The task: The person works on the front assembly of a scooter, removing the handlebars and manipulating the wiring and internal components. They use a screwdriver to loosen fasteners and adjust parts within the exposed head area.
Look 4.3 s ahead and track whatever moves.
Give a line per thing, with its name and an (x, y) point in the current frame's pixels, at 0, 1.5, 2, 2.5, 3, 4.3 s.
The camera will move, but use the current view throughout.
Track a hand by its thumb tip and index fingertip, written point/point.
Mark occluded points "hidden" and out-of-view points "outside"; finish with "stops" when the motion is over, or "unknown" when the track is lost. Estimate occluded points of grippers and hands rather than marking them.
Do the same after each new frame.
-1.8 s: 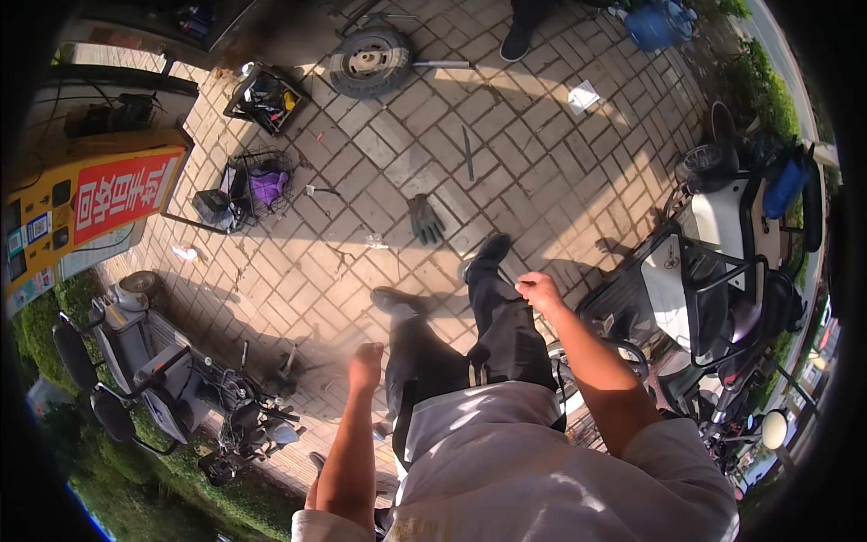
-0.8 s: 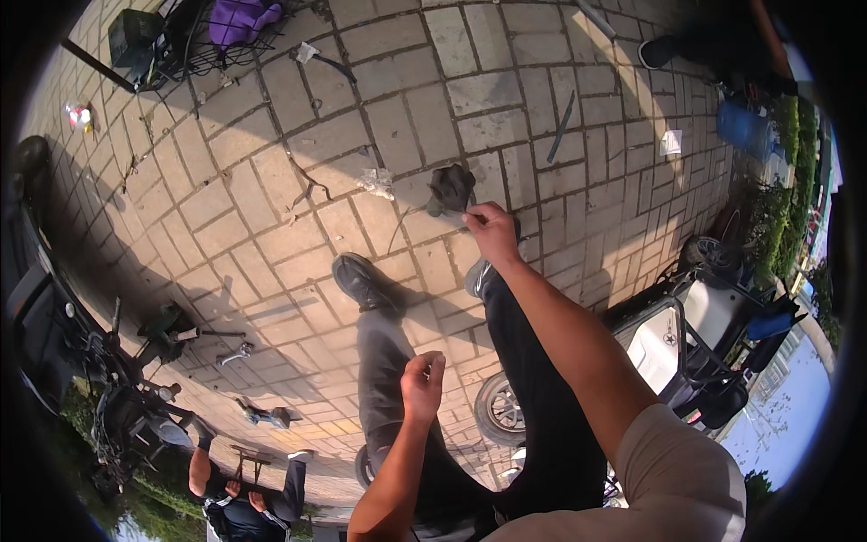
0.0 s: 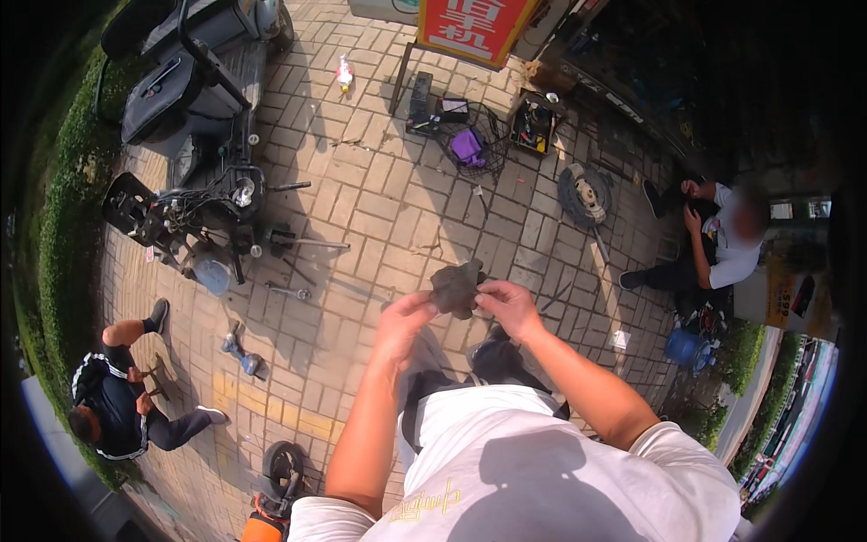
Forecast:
grey-green work glove: (457, 289) (327, 253) (305, 244) (297, 227) (316, 223) (235, 207)
left hand: (432, 306)/(432, 296) (311, 270)/(300, 275) (271, 269)/(266, 275) (284, 239)/(284, 247) (289, 246)/(294, 253) (233, 215)/(235, 220)
right hand: (479, 300)/(477, 293) (325, 227)/(330, 233) (309, 237)/(312, 236) (295, 212)/(295, 221) (324, 190)/(327, 198) (239, 200)/(241, 205)

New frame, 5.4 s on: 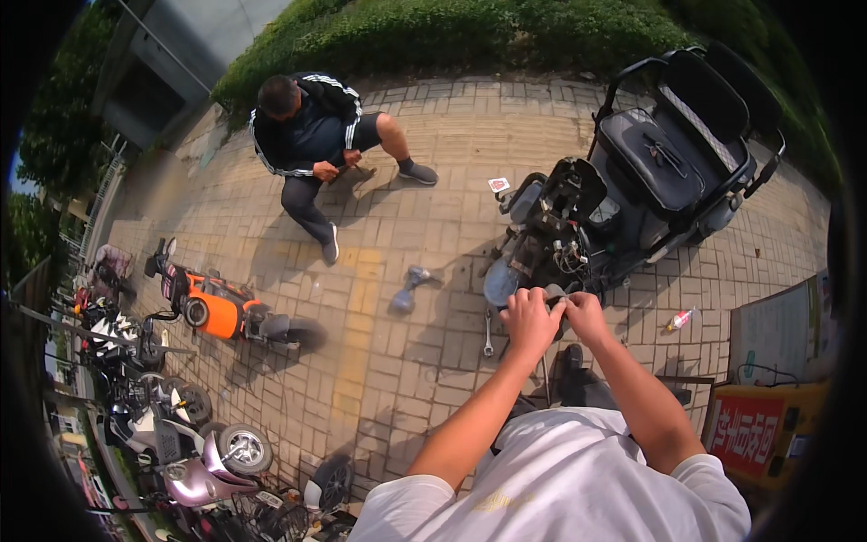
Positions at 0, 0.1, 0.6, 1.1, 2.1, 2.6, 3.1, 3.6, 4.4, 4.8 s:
grey-green work glove: (554, 295) (543, 291) (571, 265) (602, 226) (590, 183) (573, 166) (569, 175) (572, 186) (569, 175) (584, 186)
left hand: (559, 305)/(542, 297) (543, 306)/(530, 301) (548, 270)/(546, 273) (560, 170)/(554, 162) (555, 163)/(562, 157) stops
right hand: (563, 301)/(563, 305) (558, 292)/(555, 300) (586, 263)/(589, 270) (606, 230)/(603, 235) (596, 180)/(597, 184) (576, 168)/(576, 170) (578, 186)/(577, 184) (581, 196)/(580, 194) (574, 190)/(570, 190) (585, 195)/(586, 187)

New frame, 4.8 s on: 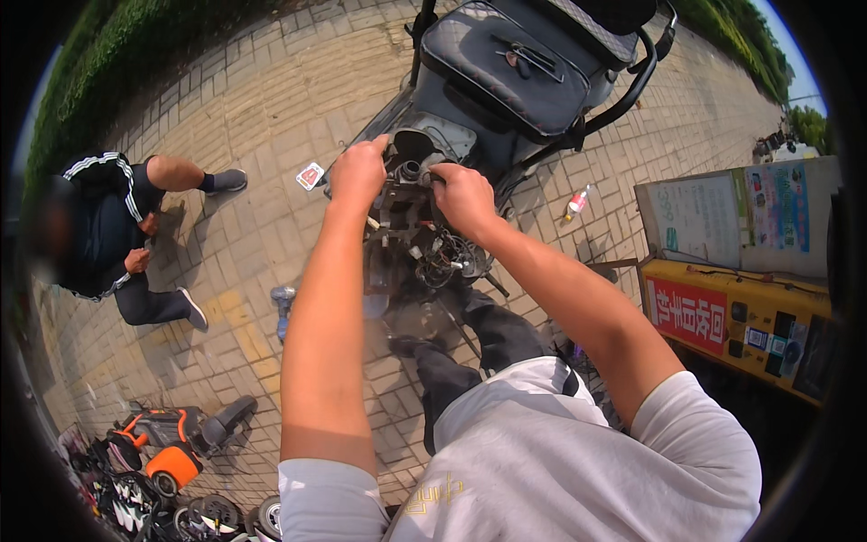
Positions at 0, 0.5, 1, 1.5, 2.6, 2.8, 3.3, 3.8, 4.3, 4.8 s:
grey-green work glove: (431, 169) (416, 179) (418, 185) (403, 175) (422, 159) (405, 171) (398, 165) (401, 169) (430, 210) (445, 293)
left hand: (375, 153)/(384, 138) (376, 153)/(384, 140) (373, 154)/(382, 139) (373, 154)/(381, 140) (379, 155)/(389, 143) (372, 154)/(381, 140) (370, 156)/(376, 139) (370, 159)/(379, 144) (378, 159)/(384, 148) (372, 226)/(345, 201)
right hand: (437, 185)/(435, 169) (422, 193)/(420, 180) (427, 202)/(421, 192) (416, 184)/(416, 172) (430, 169)/(431, 165) (423, 186)/(425, 180) (412, 177)/(409, 173) (414, 185)/(409, 181) (447, 225)/(439, 213) (469, 312)/(458, 308)

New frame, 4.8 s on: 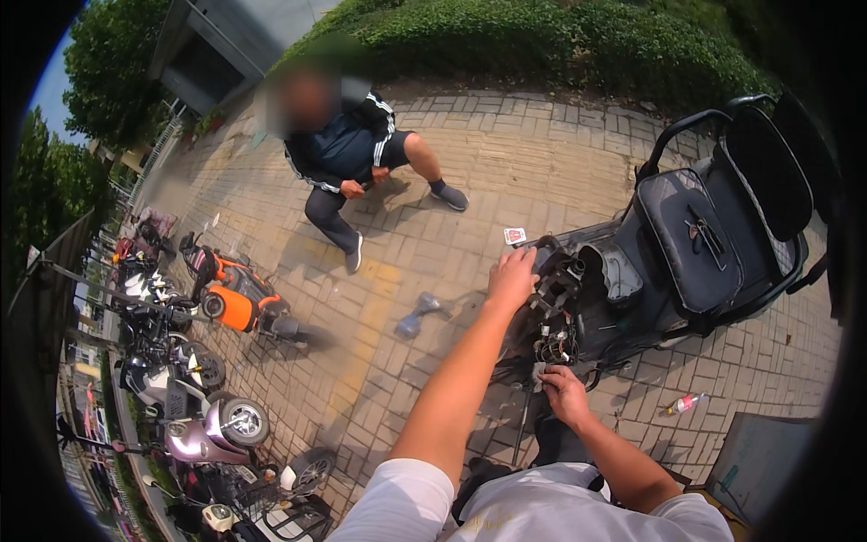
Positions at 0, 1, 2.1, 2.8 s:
grey-green work glove: (540, 374) (350, 490) outside hidden
left hand: (533, 280)/(529, 253) outside outside outside
right hand: (546, 386)/(542, 377) (347, 481)/(345, 478) outside outside

